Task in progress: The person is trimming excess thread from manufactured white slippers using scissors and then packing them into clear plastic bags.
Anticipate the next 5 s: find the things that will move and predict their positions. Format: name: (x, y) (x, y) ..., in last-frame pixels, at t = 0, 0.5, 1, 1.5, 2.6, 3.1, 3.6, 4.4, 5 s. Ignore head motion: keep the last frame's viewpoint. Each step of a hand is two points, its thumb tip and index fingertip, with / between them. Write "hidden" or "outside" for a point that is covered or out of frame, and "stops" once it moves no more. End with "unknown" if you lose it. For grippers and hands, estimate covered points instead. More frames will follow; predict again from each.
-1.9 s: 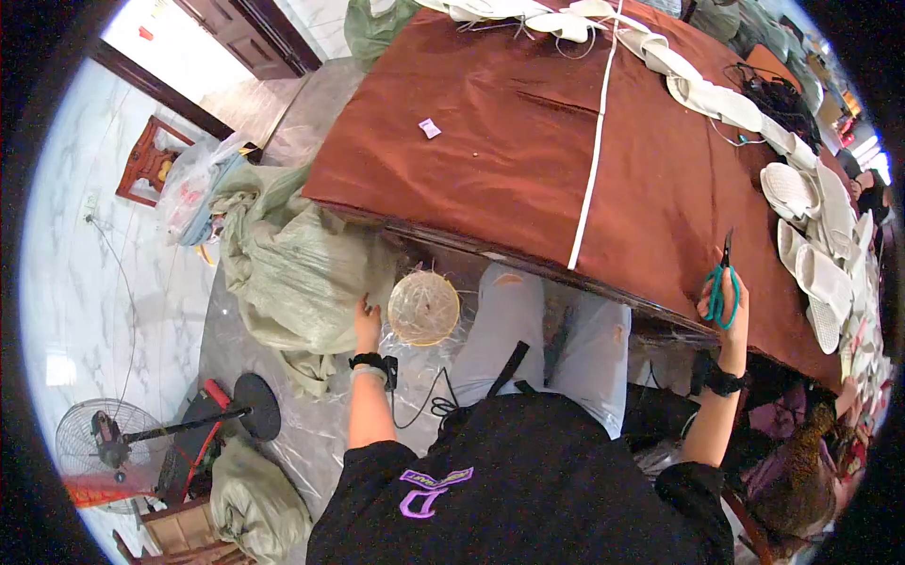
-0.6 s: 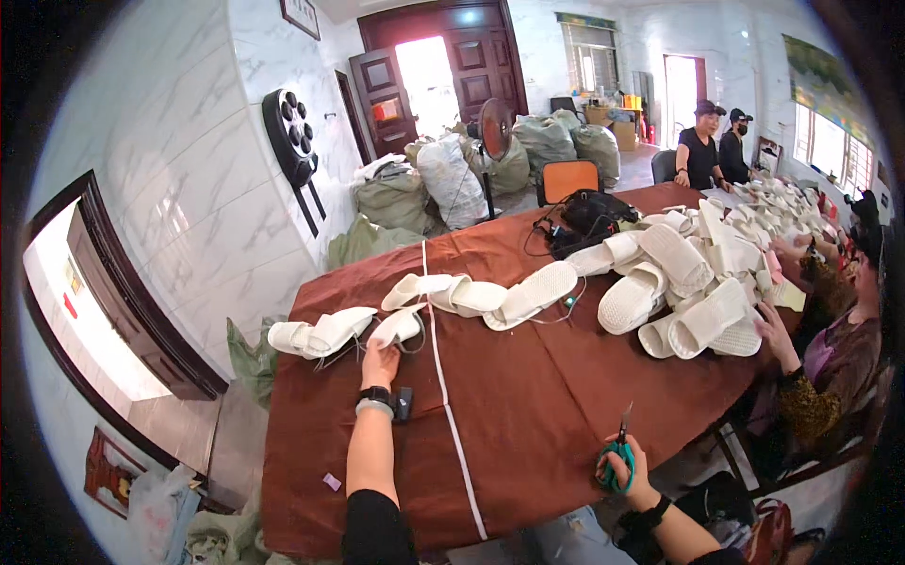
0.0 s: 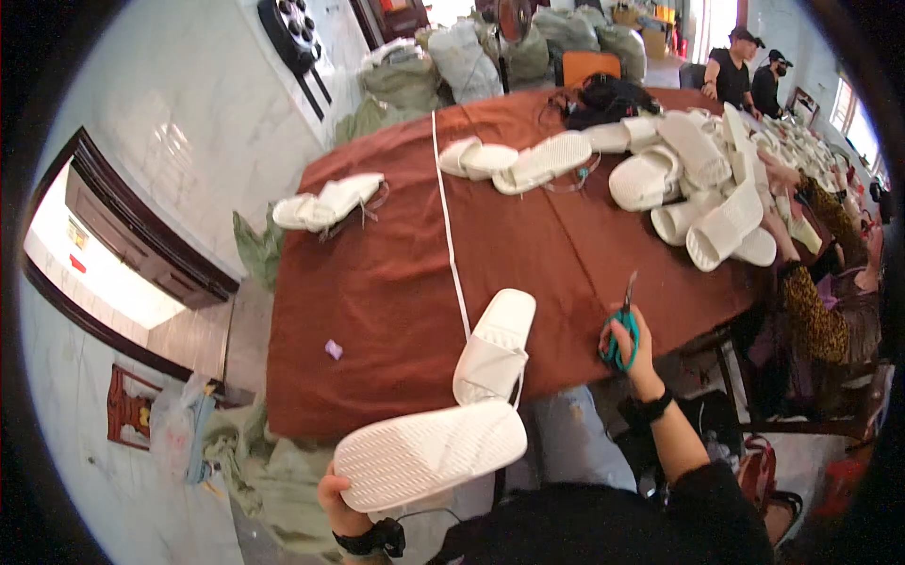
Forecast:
teal-handled scissors: (622, 328) (523, 408) (494, 392) hidden (598, 322) (597, 329) (595, 334) (590, 364) (624, 343)
white slipper: (430, 453) (387, 484) (328, 460) (416, 471) (389, 445) (373, 420) (394, 439) (453, 439) (460, 429)
white slipper: (495, 347) (466, 468) (420, 415) (486, 455) (515, 347) (501, 362) (512, 361) (520, 368) (531, 365)
thin white plastic string: (519, 384) (461, 416) (378, 455) hidden hidden (462, 391) (497, 381) (489, 388) (530, 325)
left hand: (340, 477)/(359, 442) (339, 518)/(348, 489) (227, 540)/(250, 539) (245, 504)/(276, 440) (305, 494)/(309, 452) (298, 480)/(301, 449) (318, 488)/(312, 446) (390, 464)/(386, 424) (427, 450)/(409, 419)
right hand: (612, 325)/(611, 311) (514, 422)/(516, 391) (474, 418)/(475, 386) (466, 353)/(466, 335) (579, 318)/(579, 304) (578, 323)/(579, 310) (576, 328)/(576, 315) (577, 352)/(567, 342) (610, 346)/(615, 323)

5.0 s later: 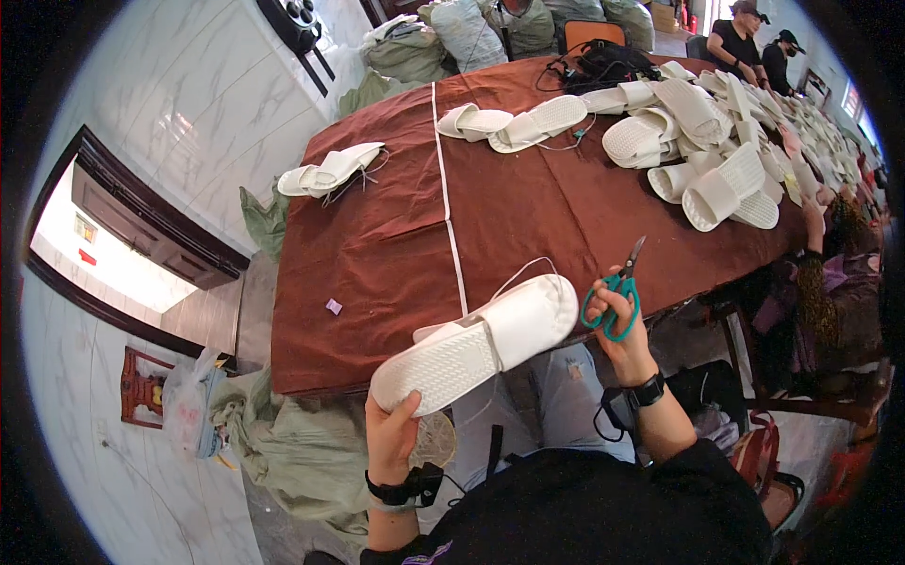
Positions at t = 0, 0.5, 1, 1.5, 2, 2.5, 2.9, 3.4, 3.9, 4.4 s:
teal-handled scissors: (618, 292) (601, 309) (650, 306) (595, 338) (603, 309) (566, 359) (544, 349) (568, 317) (585, 346) (589, 323)
white slipper: (441, 364) (459, 388) (458, 419) (441, 396) (419, 385) (375, 406) (375, 428) (409, 415) (446, 373) (459, 336)
white slipper: (526, 316) (532, 338) (593, 360) (537, 356) (485, 318) (421, 327) (434, 354) (483, 353) (530, 332) (547, 317)
thin white plastic string: (520, 271) (591, 356) (547, 393) (496, 431) (559, 299) (477, 300) (491, 318) (490, 338) (488, 363) (482, 385)
left hand: (417, 396)/(401, 365) (432, 428)/(406, 400) (406, 452)/(381, 405) (424, 416)/(396, 373) (405, 418)/(385, 390) (368, 436)/(339, 414) (368, 453)/(336, 427) (389, 444)/(369, 412) (436, 399)/(413, 382) (424, 374)/(423, 354)
right hand: (603, 294)/(608, 272) (575, 332)/(584, 295) (625, 323)/(625, 294) (569, 349)/(577, 311) (594, 313)/(583, 298) (601, 329)/(530, 381) (555, 326)/(515, 374) (546, 353)/(538, 306) (522, 363)/(562, 310) (553, 329)/(550, 300)

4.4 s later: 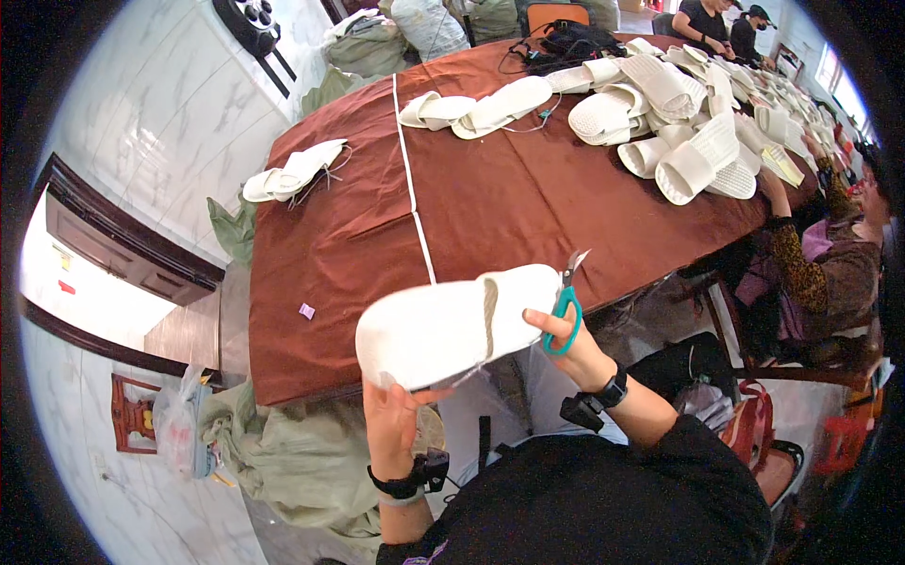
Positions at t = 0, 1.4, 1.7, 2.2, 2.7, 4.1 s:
teal-handled scissors: (566, 307) (581, 299) (578, 308) (604, 293) (644, 282) (515, 138)
white slipper: (431, 331) (464, 244) (497, 226) (553, 200) (607, 184) (694, 160)
white slipper: (520, 304) (545, 262) (552, 262) (587, 236) (634, 217) hidden
thin white plastic string: (460, 379) (330, 410) (383, 372) (327, 424) hidden hidden
thin white plastic string: (530, 130) (530, 130) (530, 130) (530, 130) (530, 130) (555, 106)
left hand: (399, 373)/(397, 352) (318, 433)/(327, 433) (349, 402)/(361, 402) (319, 455)/(324, 449) (383, 443)/(362, 445) (407, 330)/(396, 319)
right hand: (527, 315)/(523, 285) (571, 264)/(551, 263) (576, 266)/(546, 273) (605, 260)/(574, 262) (644, 247)/(617, 243) (512, 143)/(516, 122)

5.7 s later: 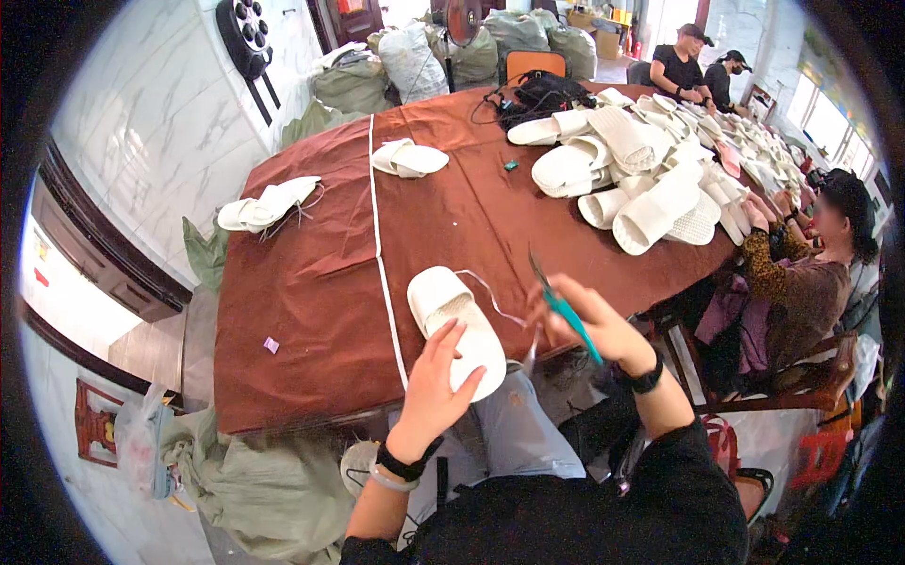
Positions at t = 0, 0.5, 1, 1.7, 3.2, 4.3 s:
teal-handled scissors: (560, 307) (492, 162) (487, 179) (373, 351) (579, 373) (547, 391)
small green packet: (511, 165) hidden hidden (367, 362) hidden (239, 356)
thin white plastic string: (498, 304) (527, 290) stops
left hand: (481, 373)/(462, 326) (409, 365)/(394, 343) (412, 364)/(398, 342) (385, 374)/(363, 359) (271, 346)/(261, 332) (448, 385)/(456, 376)
right hand: (545, 321)/(538, 296) (501, 165)/(503, 156) (501, 176)/(496, 168) (372, 377)/(361, 349) (581, 355)/(560, 356) (544, 388)/(530, 399)

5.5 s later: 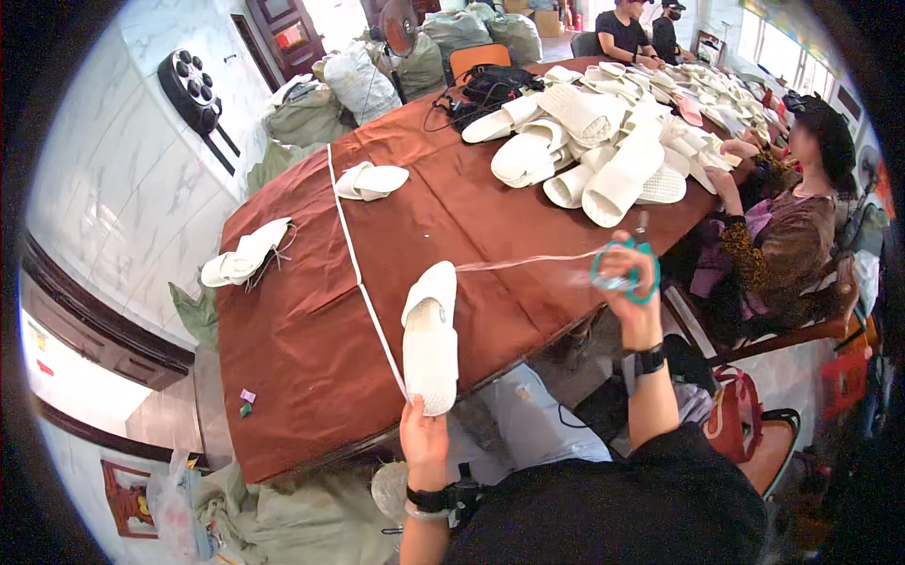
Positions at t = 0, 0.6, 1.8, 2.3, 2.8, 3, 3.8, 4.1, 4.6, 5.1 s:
teal-handled scissors: (628, 264) (543, 425) (510, 303) (490, 316) (524, 375) (551, 375) (531, 416) (531, 411) (526, 413) (584, 326)
nested pair of white slippers: (430, 336) (442, 322) (448, 311) (417, 339) (413, 393) (428, 380) (457, 435) (468, 440) (479, 426) (511, 281)
thin white plastic string: (526, 260) (584, 325) hidden hidden hidden hidden hidden hidden hidden hidden
left hand: (414, 396)/(418, 383) (477, 407)/(458, 377) (360, 516)/(359, 517) (371, 446)/(337, 435) (377, 403)/(343, 394) (320, 361)/(303, 357) (387, 410)/(396, 403) (388, 426)/(397, 417) (386, 433)/(378, 420) (377, 423)/(363, 397)
right hand: (628, 258)/(619, 238) (536, 460)/(513, 427) (492, 316)/(493, 292) (479, 341)/(476, 311) (504, 396)/(509, 368) (526, 388)/(535, 365) (510, 430)/(518, 402) (511, 426)/(513, 403) (502, 420)/(504, 406) (562, 316)/(543, 302)

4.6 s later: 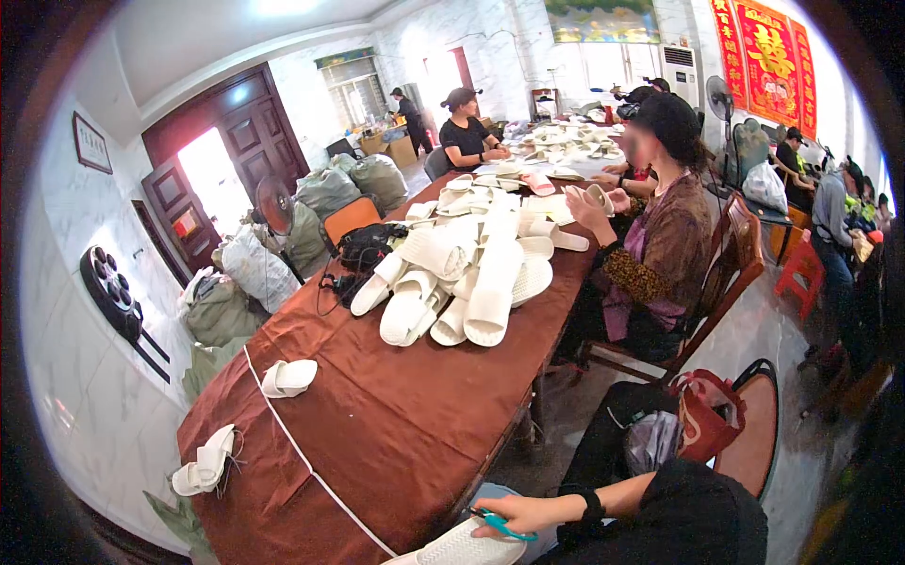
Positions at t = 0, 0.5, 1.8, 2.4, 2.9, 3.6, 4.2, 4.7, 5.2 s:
teal-handled scissors: (498, 523) (509, 436) (426, 457) (417, 455) (418, 457) (488, 553) (488, 561) (495, 554) (484, 554)
nested pair of white slippers: (467, 548) (433, 426) (495, 297) stops
nested pair of white slippers: (212, 456) (212, 456) (212, 456) (220, 458) (257, 482) outside stops
left hand: outside outside/(352, 559) (212, 482)/(220, 488) (221, 481)/(227, 483) (267, 541)/(274, 537) outside outside stops
right hand: (478, 537)/(477, 525) (485, 438)/(467, 432) (418, 467)/(414, 443) (410, 466)/(407, 443) (408, 465)/(407, 446) (472, 551)/outside outside outside/(483, 560) outside/(472, 559)

